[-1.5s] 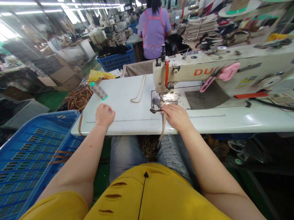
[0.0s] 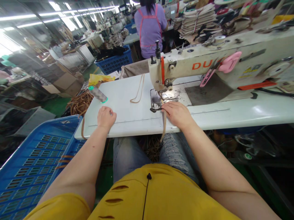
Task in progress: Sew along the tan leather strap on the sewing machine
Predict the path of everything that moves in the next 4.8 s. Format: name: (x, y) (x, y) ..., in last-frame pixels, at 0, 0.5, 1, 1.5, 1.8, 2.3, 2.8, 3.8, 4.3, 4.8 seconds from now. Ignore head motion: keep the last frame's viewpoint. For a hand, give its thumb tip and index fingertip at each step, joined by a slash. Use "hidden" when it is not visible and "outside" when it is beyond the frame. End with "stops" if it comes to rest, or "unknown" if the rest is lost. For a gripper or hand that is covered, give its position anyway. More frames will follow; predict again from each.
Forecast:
long tan leather strap: (165, 114) (165, 113) (165, 112) (166, 112) (165, 111) (163, 108) (161, 105) stops
left hand: (113, 113)/(112, 114) (113, 113)/(113, 114) (114, 113)/(114, 113) (131, 109)/(133, 108) (146, 100)/(150, 98) (149, 90)/(151, 88) (147, 88)/(150, 87) stops

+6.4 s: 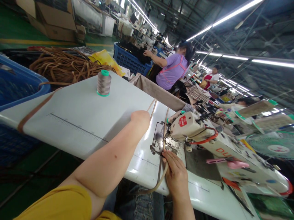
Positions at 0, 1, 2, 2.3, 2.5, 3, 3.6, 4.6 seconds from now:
left hand: (147, 122)/(147, 118) (158, 127)/(165, 127) (160, 129)/(164, 131) (160, 129)/(165, 130) (160, 129)/(164, 131) (161, 129)/(165, 130) (155, 120)/(156, 121) (156, 107)/(152, 104)

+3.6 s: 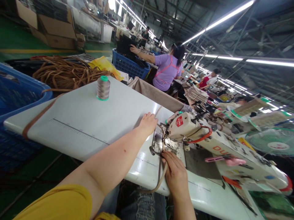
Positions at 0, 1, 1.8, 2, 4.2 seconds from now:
left hand: (153, 122)/(155, 123) (154, 109)/(150, 106) (166, 118)/(165, 111) (166, 119)/(165, 110) (170, 121)/(167, 109)

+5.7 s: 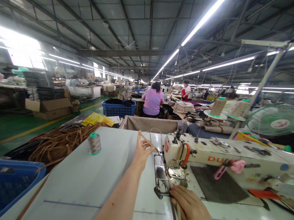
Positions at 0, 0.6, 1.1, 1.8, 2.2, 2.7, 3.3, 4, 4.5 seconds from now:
left hand: (155, 147)/(139, 132) (153, 145)/(137, 132) (152, 145)/(138, 133) (138, 147)/(132, 141) stops

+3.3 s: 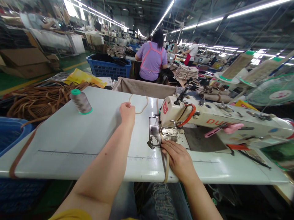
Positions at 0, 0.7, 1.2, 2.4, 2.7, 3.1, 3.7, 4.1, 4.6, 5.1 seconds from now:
left hand: (132, 108)/(129, 103) (132, 108)/(130, 103) (132, 108)/(130, 103) (139, 114)/(137, 104) stops

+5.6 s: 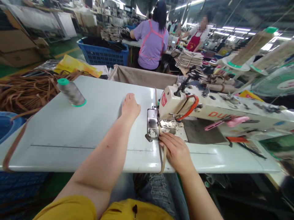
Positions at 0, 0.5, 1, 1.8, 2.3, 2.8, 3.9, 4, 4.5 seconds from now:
long tan leather strap: (161, 136) (162, 133) (161, 134) (162, 141) (162, 143) stops
left hand: (135, 105)/(135, 95) (142, 111)/(141, 101) (139, 108)/(138, 98) (128, 105)/(126, 98) (128, 105)/(127, 98) stops

